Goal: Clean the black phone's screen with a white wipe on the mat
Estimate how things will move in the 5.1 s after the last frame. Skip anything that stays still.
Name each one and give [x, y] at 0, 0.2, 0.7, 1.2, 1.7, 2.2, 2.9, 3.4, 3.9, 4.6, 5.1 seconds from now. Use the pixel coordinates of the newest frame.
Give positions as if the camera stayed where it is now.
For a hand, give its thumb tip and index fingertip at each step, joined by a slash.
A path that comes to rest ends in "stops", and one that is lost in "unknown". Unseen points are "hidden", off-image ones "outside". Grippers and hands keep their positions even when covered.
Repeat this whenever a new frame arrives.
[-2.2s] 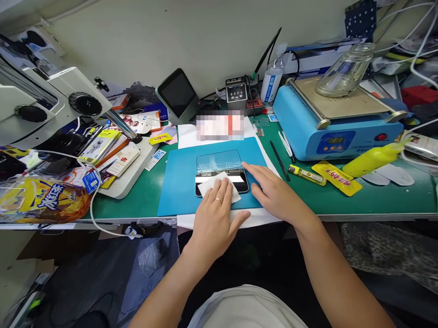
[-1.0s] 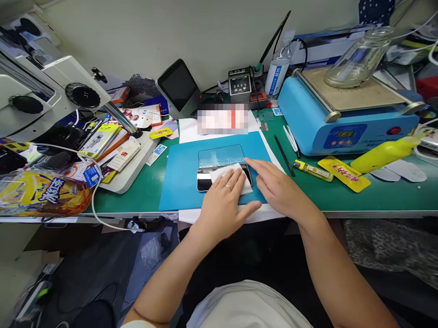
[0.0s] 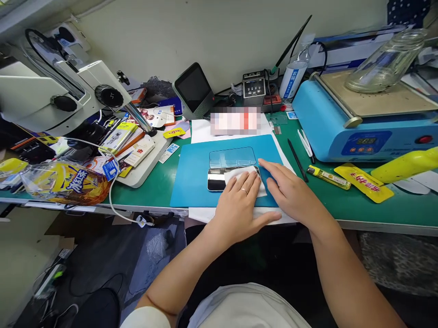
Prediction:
white wipe: [242, 177] [245, 174] [245, 174] [244, 172] [235, 175] [232, 175] [211, 186] [240, 185] [238, 187] [240, 175] [222, 181]
left hand: [282, 215]/[261, 176] [288, 220]/[262, 173] [287, 214]/[261, 174] [281, 202]/[260, 172] [266, 203]/[248, 176] [263, 200]/[245, 174] [239, 210]/[227, 182] [270, 217]/[258, 185] [258, 209]/[258, 188] [268, 197]/[262, 176] [220, 189]/[239, 190]

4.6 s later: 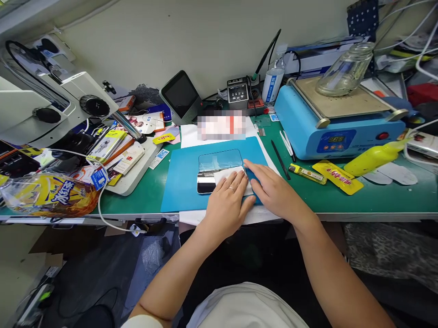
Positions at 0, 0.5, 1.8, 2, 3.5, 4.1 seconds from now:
white wipe: [229, 176] [212, 182] [180, 172] stops
clear glass screen protector: [220, 160] [220, 160] [216, 175] [218, 178] stops
left hand: [253, 195]/[248, 176] [209, 191]/[227, 191] [196, 179]/[199, 164] [210, 186]/[209, 164] [205, 190]/[204, 165] [206, 191]/[205, 166]
right hand: [253, 177]/[241, 160] [249, 178]/[239, 160] [233, 176]/[230, 178] [235, 185]/[231, 186] [234, 188]/[231, 166] [235, 188]/[230, 173]

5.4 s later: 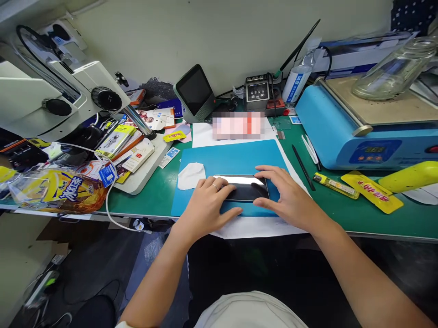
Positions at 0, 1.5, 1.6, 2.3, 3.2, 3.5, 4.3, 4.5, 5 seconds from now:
left hand: [241, 207]/[237, 191] [228, 202]/[229, 188] [239, 207]/[237, 190] [267, 213]/[267, 200] [233, 200]/[235, 185] [248, 205]/[250, 192] [219, 191]/[221, 179] [221, 196]/[221, 178] [200, 183]/[201, 174]
right hand: [252, 199]/[252, 177] [271, 189]/[254, 174] stops

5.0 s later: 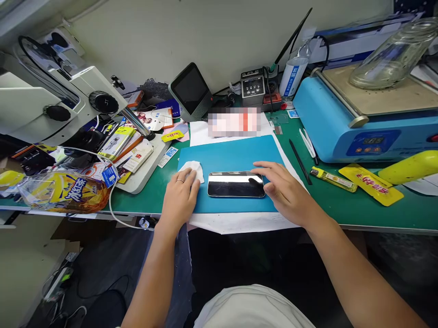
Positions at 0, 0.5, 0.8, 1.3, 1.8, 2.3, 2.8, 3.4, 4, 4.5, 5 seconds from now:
white wipe: [192, 170] [210, 180] [223, 181] [232, 177] [239, 176] [247, 180] [241, 183] [243, 186] [242, 176] [242, 176] [247, 176]
left hand: [197, 181]/[198, 172] [215, 191]/[219, 184] [240, 200]/[239, 181] [264, 202]/[249, 176] [265, 196]/[259, 176] [272, 202]/[264, 178] [264, 206]/[258, 183] [263, 211]/[261, 187] [269, 197]/[260, 177] [270, 200]/[261, 178] [278, 198]/[268, 181]
right hand: [263, 186]/[247, 172] [264, 186]/[248, 172] [265, 187]/[247, 172] [269, 187]/[250, 168] [289, 189]/[254, 163] [285, 186]/[254, 164] [286, 187]/[253, 165] [283, 186]/[253, 166] [283, 187]/[254, 165] [285, 187]/[256, 161] [285, 188]/[257, 160]

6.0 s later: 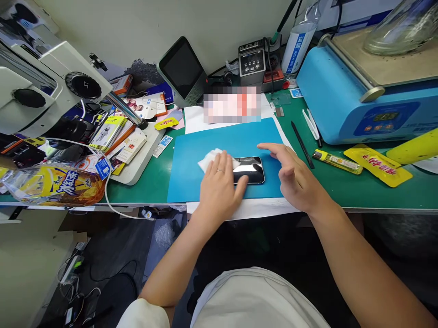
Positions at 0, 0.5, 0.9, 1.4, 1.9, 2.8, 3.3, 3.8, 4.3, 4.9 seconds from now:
white wipe: [215, 161] [214, 170] [231, 163] [213, 167] [229, 171] [216, 173] [214, 177] [237, 173] [231, 163] [238, 164]
left hand: [248, 176]/[233, 155] [239, 194]/[230, 169] [267, 183]/[249, 159] [240, 186]/[228, 164] [269, 205]/[246, 170] [251, 194]/[234, 170] [246, 197]/[228, 173] [275, 199]/[256, 173] [257, 187]/[254, 168] [266, 191]/[259, 166]
right hand: [291, 171]/[256, 145] [287, 170]/[256, 145] [288, 169]/[256, 146] [284, 169]/[256, 147] [285, 168]/[256, 148] [283, 170]/[254, 148] [282, 168]/[254, 148] [291, 160]/[257, 147] [272, 151]/[258, 150] [289, 152]/[259, 150]

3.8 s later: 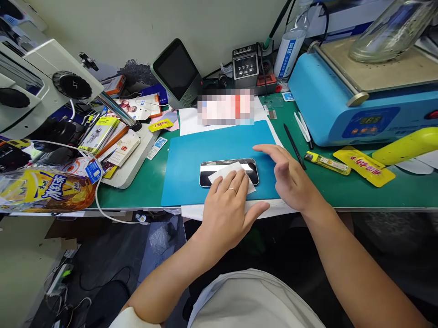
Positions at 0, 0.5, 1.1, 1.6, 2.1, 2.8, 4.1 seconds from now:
white wipe: [231, 175] [226, 165] [233, 165] [236, 166] [183, 164] [176, 165] [176, 165]
left hand: [269, 200]/[250, 174] [251, 188]/[248, 170] [261, 192]/[253, 168] [263, 195]/[257, 169] [190, 174]/[194, 171] [208, 185]/[203, 151] [208, 184]/[199, 149]
right hand: [283, 162]/[251, 149] [265, 153]/[252, 152] [281, 154]/[253, 152] [281, 153]/[254, 152] [237, 169]/[238, 153] [197, 196]/[200, 166] [190, 195]/[202, 168]

